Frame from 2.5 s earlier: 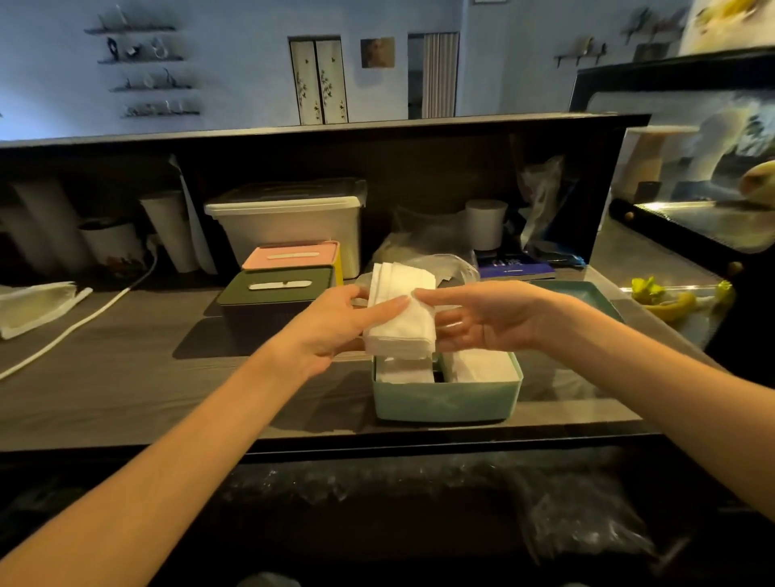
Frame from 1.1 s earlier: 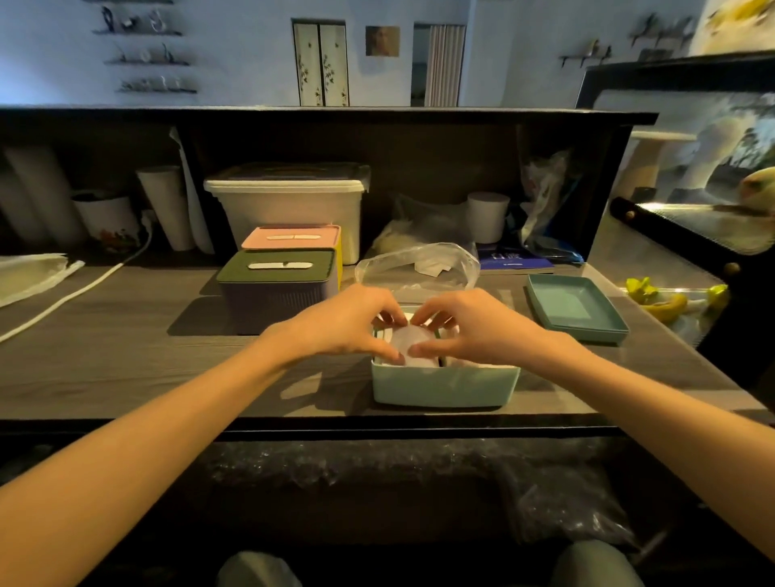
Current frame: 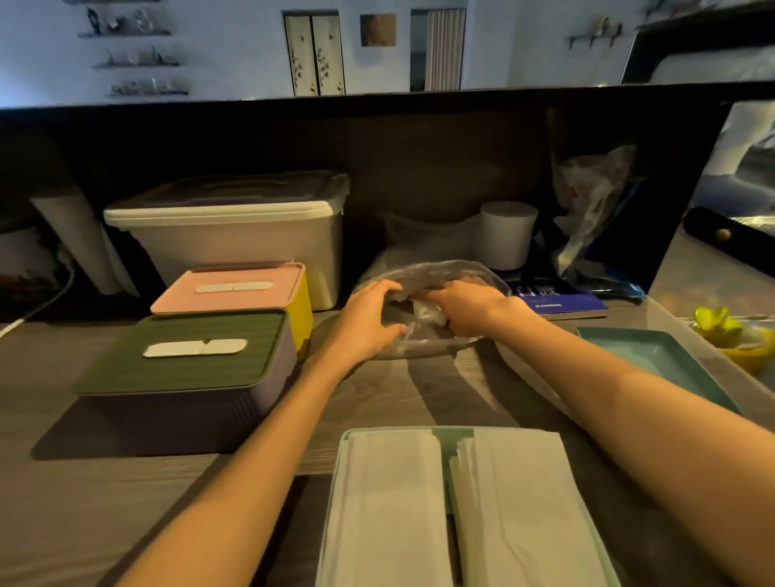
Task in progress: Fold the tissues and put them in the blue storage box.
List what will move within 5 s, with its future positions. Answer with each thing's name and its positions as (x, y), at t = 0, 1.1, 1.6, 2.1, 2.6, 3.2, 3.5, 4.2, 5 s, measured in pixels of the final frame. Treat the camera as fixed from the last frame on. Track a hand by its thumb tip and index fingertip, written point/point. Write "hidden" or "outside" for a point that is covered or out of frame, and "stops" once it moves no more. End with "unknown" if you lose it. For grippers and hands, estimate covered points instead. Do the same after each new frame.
small bunch of white tissues: (424, 311) (422, 331) (419, 327) (424, 325) (409, 338) (431, 342) (437, 337) (434, 330) (435, 338)
clear plastic bag: (424, 297) (376, 308) stops
left hand: (406, 327)/(400, 285) (421, 334)/(407, 312) (422, 327)/(410, 295) (425, 330)/(406, 293) (409, 335)/(401, 319) (411, 315)/(439, 321) (413, 311)/(435, 314) (404, 320)/(422, 317) (409, 309)/(435, 314)
right hand: (437, 326)/(412, 290) (451, 305)/(447, 275) (452, 302)/(450, 296) (451, 311)/(449, 291) (487, 278)/(492, 265) (448, 324)/(432, 295) (442, 319)/(450, 271) (457, 300)/(455, 264) (448, 315)/(453, 280)

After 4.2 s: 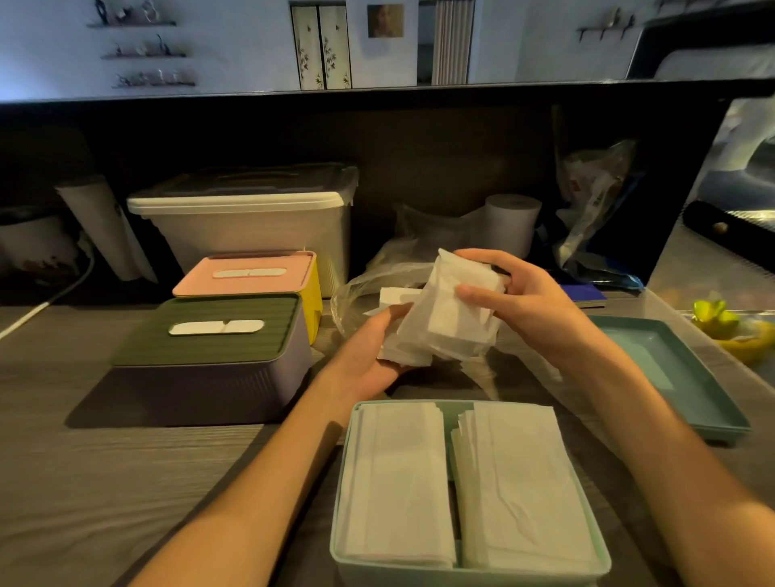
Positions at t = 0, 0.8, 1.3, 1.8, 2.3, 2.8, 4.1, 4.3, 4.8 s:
small bunch of white tissues: (438, 315) (439, 323) (440, 317) (433, 334) (430, 331) (429, 333) (434, 337) (434, 335) (438, 331)
left hand: (410, 305)/(427, 303) (414, 295)/(440, 301) (417, 301)/(438, 300) (410, 290)/(445, 300) (390, 279)/(444, 294) (445, 323)/(457, 325) (449, 327)/(467, 331) (452, 330)/(466, 333) (422, 295)/(449, 315)
right hand: (461, 286)/(459, 252) (452, 300)/(456, 268) (466, 285)/(472, 254) (447, 288)/(450, 276) (445, 291)/(441, 288) (451, 282)/(452, 268) (459, 282)/(456, 274) (461, 286)/(459, 282) (457, 278)/(446, 276)

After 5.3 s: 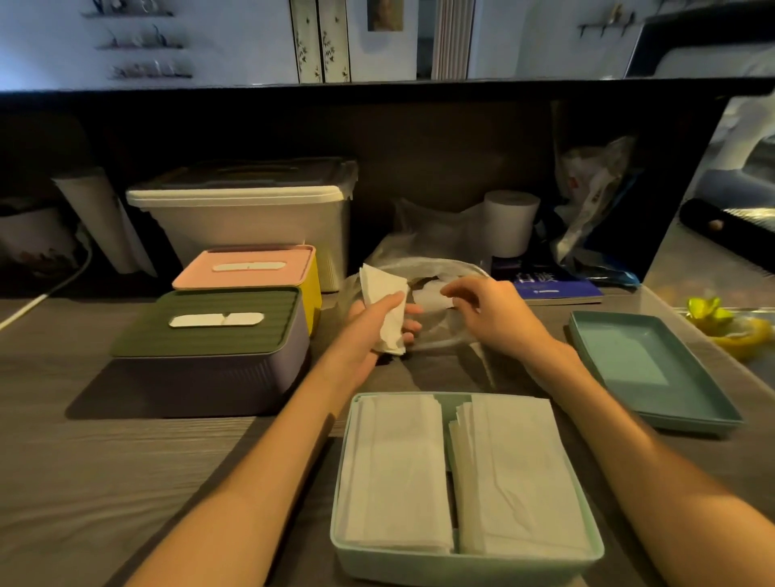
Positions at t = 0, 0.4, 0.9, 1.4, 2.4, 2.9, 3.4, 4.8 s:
small bunch of white tissues: (385, 310) (374, 299) (370, 300) (407, 322) (424, 314) (490, 352) (514, 447) (514, 460)
clear plastic bag: (424, 297) (424, 297) (424, 297) (424, 297) (424, 297) (424, 297) (424, 297) (425, 263)
left hand: (401, 296)/(403, 298) (401, 290)/(388, 285) (386, 288)/(379, 285) (391, 280)/(421, 290) (411, 313)/(410, 296) (484, 365)/(453, 319) (533, 492)/(489, 390) (371, 252)/(379, 211)
right hand: (455, 300)/(441, 287) (455, 318)/(442, 291) (440, 262)/(437, 257) (417, 300)/(415, 278) (451, 316)/(448, 295) (502, 310)/(492, 303) (499, 404)/(504, 363) (405, 276)/(403, 253)

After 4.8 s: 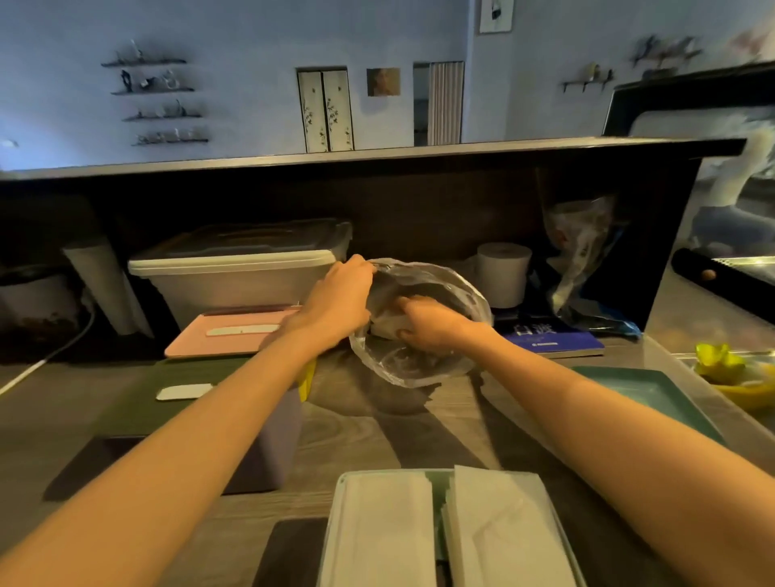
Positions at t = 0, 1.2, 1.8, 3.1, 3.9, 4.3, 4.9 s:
large bunch of white tissues: (390, 323) (447, 343) (446, 345) (430, 358) (430, 372) (425, 373) (415, 386)
clear plastic bag: (418, 322) (400, 367) (392, 349) stops
left hand: (364, 311)/(371, 271) (432, 318)/(409, 291) (423, 329)/(428, 334) (414, 356)/(401, 337) (383, 334)/(436, 356) (374, 338)/(429, 361) (380, 336)/(435, 361)
right hand: (400, 333)/(398, 309) (453, 339)/(450, 332) (462, 304)/(453, 335) (430, 363)/(441, 316) (441, 353)/(445, 338) (433, 348)/(434, 326) (406, 363)/(401, 338)

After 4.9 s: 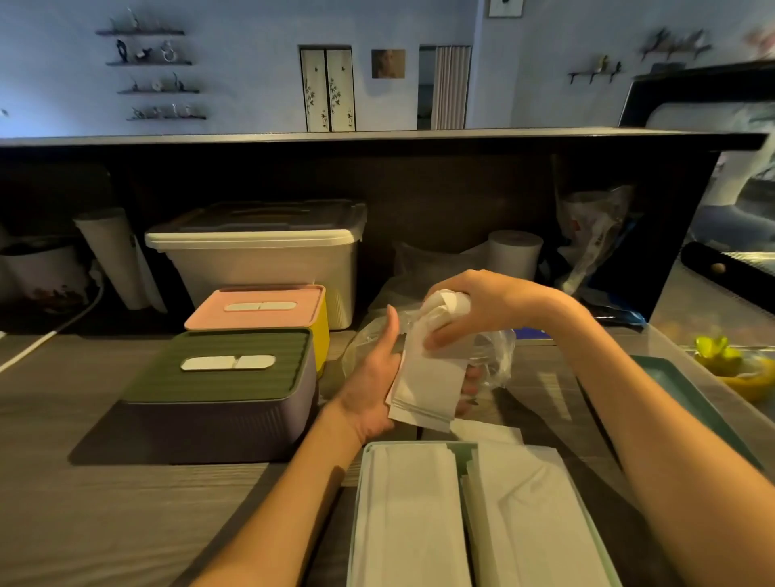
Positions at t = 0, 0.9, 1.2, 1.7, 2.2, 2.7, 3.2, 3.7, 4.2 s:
large bunch of white tissues: (432, 366) (433, 344) (429, 347) (426, 340) (424, 343) (430, 346) (395, 345) (372, 343) (360, 327)
left hand: (400, 316)/(451, 342) (427, 325)/(408, 315) (417, 312)/(409, 314) (414, 327)/(389, 317) (410, 327)/(374, 316) (397, 319)/(419, 330) (418, 326)/(413, 329) (391, 324)/(387, 328) (374, 323)/(367, 320)
right hand: (426, 343)/(420, 319) (457, 337)/(465, 307) (452, 350)/(454, 311) (457, 342)/(463, 313) (457, 332)/(447, 321) (459, 321)/(455, 268) (447, 353)/(456, 329) (459, 430)/(452, 412) (383, 397)/(394, 360)

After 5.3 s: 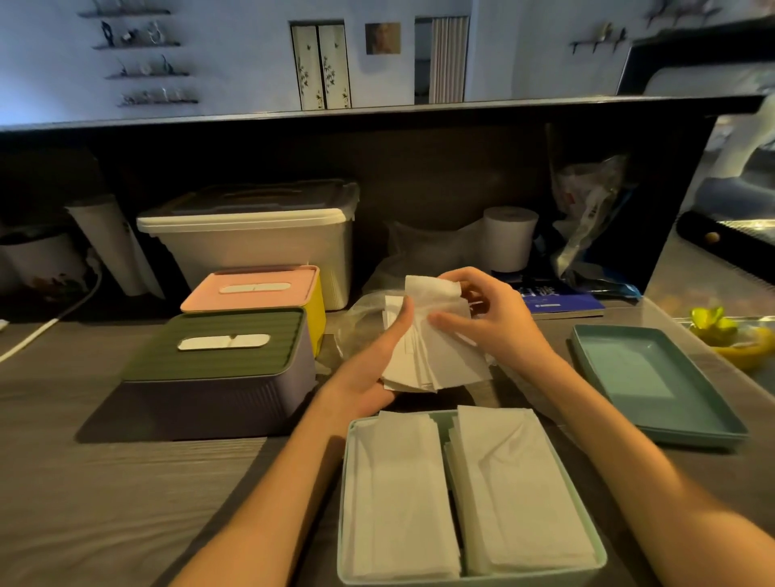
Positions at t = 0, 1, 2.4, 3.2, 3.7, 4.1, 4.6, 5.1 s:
large bunch of white tissues: (426, 339) (419, 345) (428, 346) (420, 336) (416, 339) (422, 327) (432, 378) (517, 460)
left hand: (413, 301)/(434, 317) (394, 303)/(423, 314) (425, 292)/(451, 325) (410, 309)/(407, 311) (393, 304)/(400, 311) (417, 334)/(411, 315) (422, 367)/(407, 354) (530, 489)/(465, 416)
right hand: (430, 312)/(438, 280) (435, 346)/(444, 316) (429, 320)/(439, 317) (430, 356)/(428, 291) (420, 354)/(410, 307) (442, 333)/(435, 296) (447, 334)/(439, 321) (494, 394)/(497, 374)

